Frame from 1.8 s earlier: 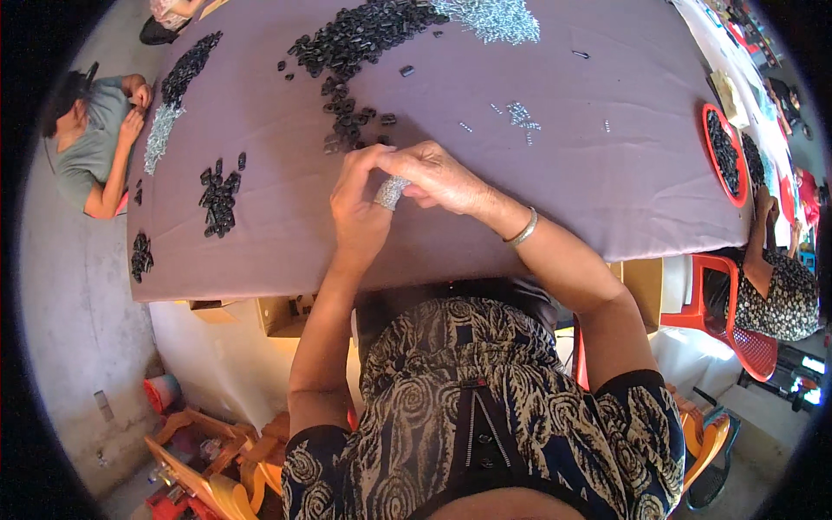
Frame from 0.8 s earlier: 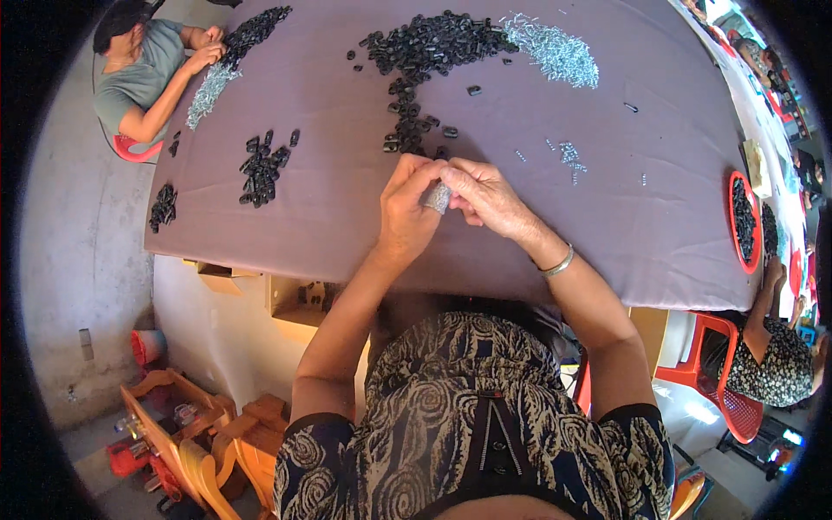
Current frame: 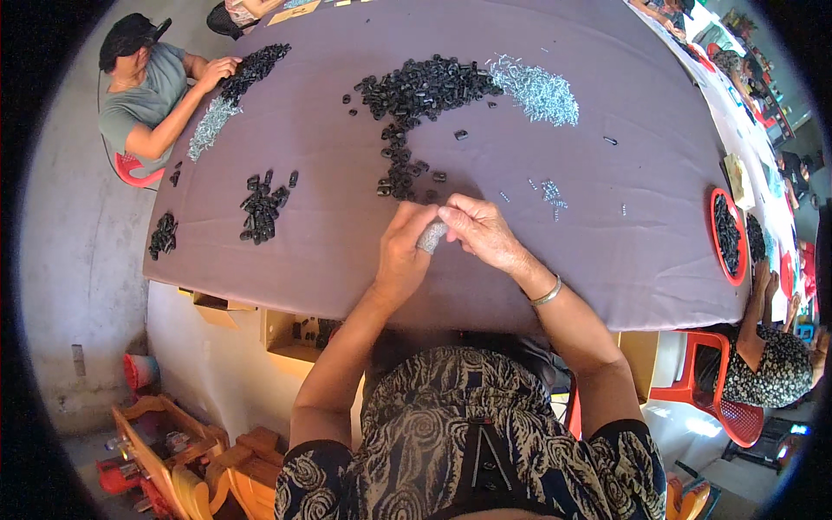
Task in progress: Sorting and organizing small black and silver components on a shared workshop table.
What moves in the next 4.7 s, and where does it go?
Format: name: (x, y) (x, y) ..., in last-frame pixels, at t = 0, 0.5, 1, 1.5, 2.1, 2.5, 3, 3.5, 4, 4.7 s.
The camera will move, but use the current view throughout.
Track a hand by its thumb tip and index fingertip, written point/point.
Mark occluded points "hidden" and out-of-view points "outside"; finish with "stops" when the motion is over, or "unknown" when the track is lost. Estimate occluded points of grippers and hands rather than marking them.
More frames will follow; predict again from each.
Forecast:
small black plastic clip: (439, 216) (445, 231) (448, 231) (449, 238) (426, 211) (312, 206) (280, 196) stops
small black plastic clip: hidden hidden hidden hidden hidden (385, 189) (385, 189) (389, 189) (294, 197) (282, 209)
left hand: (431, 230)/(438, 208) (444, 237)/(447, 218) (460, 241)/(459, 222) (468, 245)/(462, 218) (434, 220)/(434, 199) (315, 207)/(313, 192) (375, 199)/(372, 181) (382, 196)/(388, 180) (301, 199)/(295, 185) (387, 199)/(389, 180)
right hand: (444, 210)/(447, 227) (448, 212)/(446, 242) (454, 212)/(465, 243) (459, 215)/(462, 240) (458, 201)/(467, 238) (466, 184)/(483, 210) (463, 190)/(485, 210) stops

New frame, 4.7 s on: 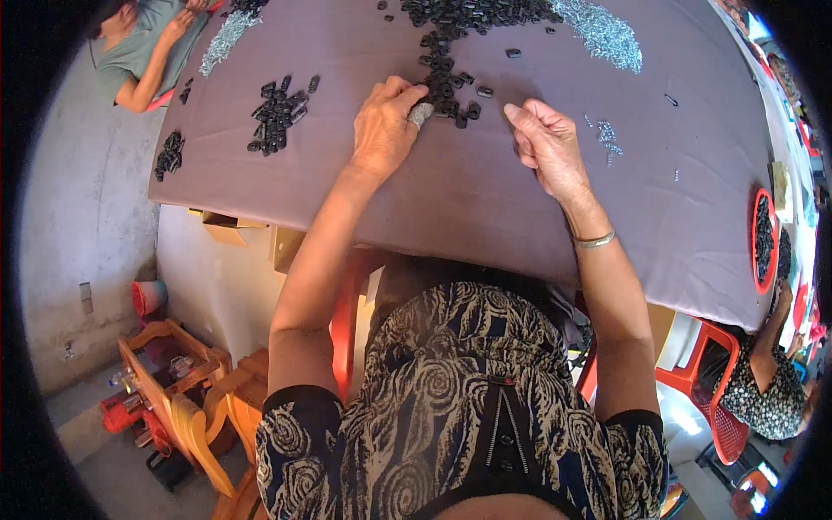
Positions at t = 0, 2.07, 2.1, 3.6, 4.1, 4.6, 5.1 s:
small black plastic clip: (428, 100) (495, 142) (494, 141) (420, 103) (412, 102) (443, 111) (445, 110)
small black plastic clip: (485, 91) (485, 91) (485, 91) hidden hidden (505, 93) (495, 87)
few black plastic clips: (468, 114) (468, 114) (468, 114) (472, 105) (456, 109) (496, 111) (498, 111)
left hand: (419, 109)/(424, 89) (487, 152)/(499, 135) (488, 152)/(499, 136) (423, 112)/(423, 100) (416, 111)/(416, 99) (448, 125)/(445, 108) (449, 130)/(451, 111)
right hand: (508, 109)/(533, 136) (502, 130)/(499, 129) (501, 131)/(497, 129) (472, 107)/(473, 95) (462, 111)/(461, 98) (512, 98)/(511, 89) (520, 96)/(519, 86)

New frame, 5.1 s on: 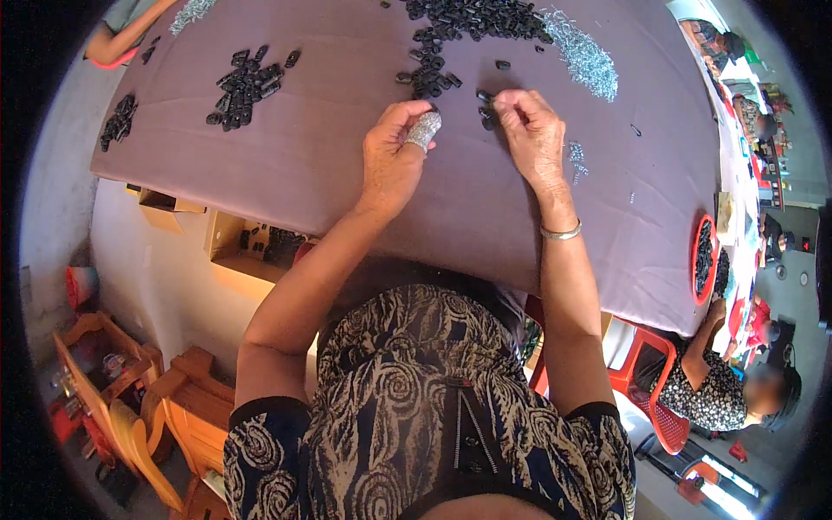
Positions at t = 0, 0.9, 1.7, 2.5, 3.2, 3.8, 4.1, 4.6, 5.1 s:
small black plastic clip: (433, 109) (446, 117) (455, 125) (474, 146) (478, 150) (478, 157) (473, 154) (475, 144) (492, 159)
left hand: (428, 130)/(434, 110) (441, 129)/(444, 111) (446, 136)/(454, 117) (458, 157)/(477, 137) (460, 160)/(479, 142) (466, 163)/(481, 147) (461, 162)/(478, 150) (460, 155)/(477, 142) (477, 168)/(490, 147)
right hand: (503, 108)/(504, 97) (492, 157)/(493, 148) (489, 165)/(495, 154) (489, 140)/(485, 140) (498, 148)/(488, 140) (492, 157)/(490, 153) (486, 156)/(485, 160) (485, 146)/(480, 144) (505, 134)/(488, 179)

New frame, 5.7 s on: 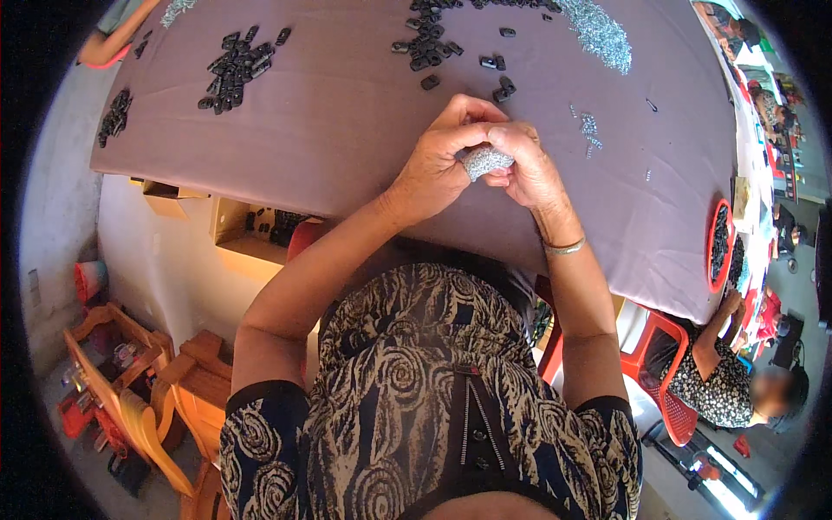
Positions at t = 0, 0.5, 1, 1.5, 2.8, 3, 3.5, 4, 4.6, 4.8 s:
left hand: (500, 157)/(509, 136) (501, 163)/(509, 139) (503, 173)/(512, 150) (498, 171)/(514, 141) (464, 135)/(488, 113) (471, 137)/(494, 114) (454, 135)/(473, 111) (451, 134)/(472, 114) (449, 139)/(466, 113) (443, 144)/(462, 116)
right hand: (493, 129)/(492, 154) (501, 126)/(494, 160) (493, 144)/(477, 160) (485, 145)/(478, 159) (490, 116)/(493, 142) (492, 121)/(495, 139) (494, 128)/(485, 137) (491, 128)/(486, 122) (483, 131)/(483, 121) (479, 132)/(479, 122)

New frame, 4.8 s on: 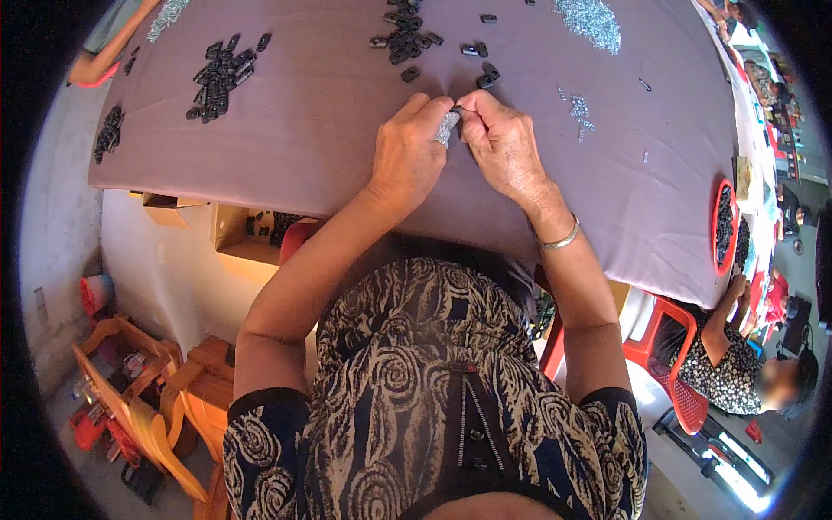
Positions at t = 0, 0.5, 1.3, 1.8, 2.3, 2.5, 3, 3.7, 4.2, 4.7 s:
right hand: (468, 118)/(467, 109) (466, 114)/(465, 104) (461, 116)/(461, 114) (456, 113)/(460, 113) (455, 109)/(463, 113) (456, 106)/(462, 112) (453, 110)/(457, 115) (450, 116)/(464, 121) (457, 108)/(468, 118) (460, 108)/(466, 120)

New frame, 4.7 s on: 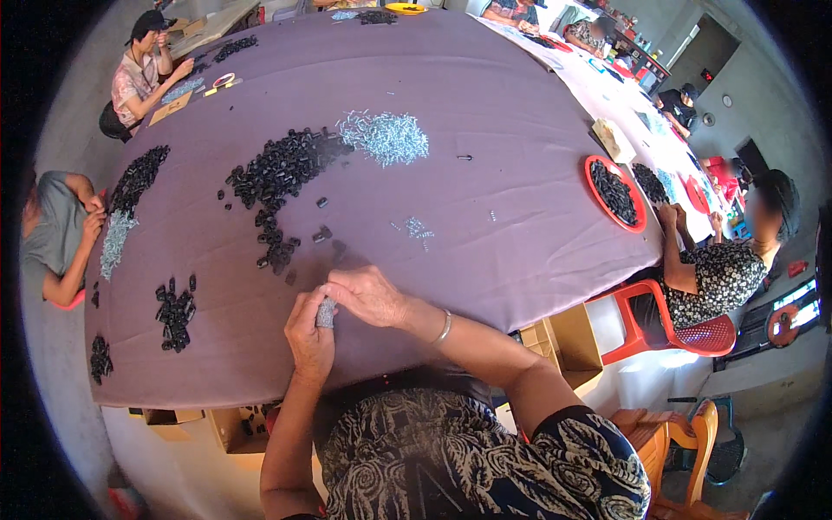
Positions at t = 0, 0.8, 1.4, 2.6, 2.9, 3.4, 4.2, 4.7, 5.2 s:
left hand: (325, 305)/(327, 289) (330, 307)/(329, 294) (344, 312)/(342, 299) (351, 319)/(344, 296) (352, 321)/(346, 297) (351, 321)/(347, 300) (347, 319)/(344, 299) (349, 321)/(346, 297) (338, 317)/(337, 299)
right hand: (328, 289)/(339, 292) (325, 290)/(337, 312) (325, 302)/(341, 323) (324, 313)/(342, 325) (325, 315)/(332, 325) (325, 319)/(329, 323) (321, 319)/(328, 319) (320, 320)/(330, 320) (316, 309)/(320, 325)

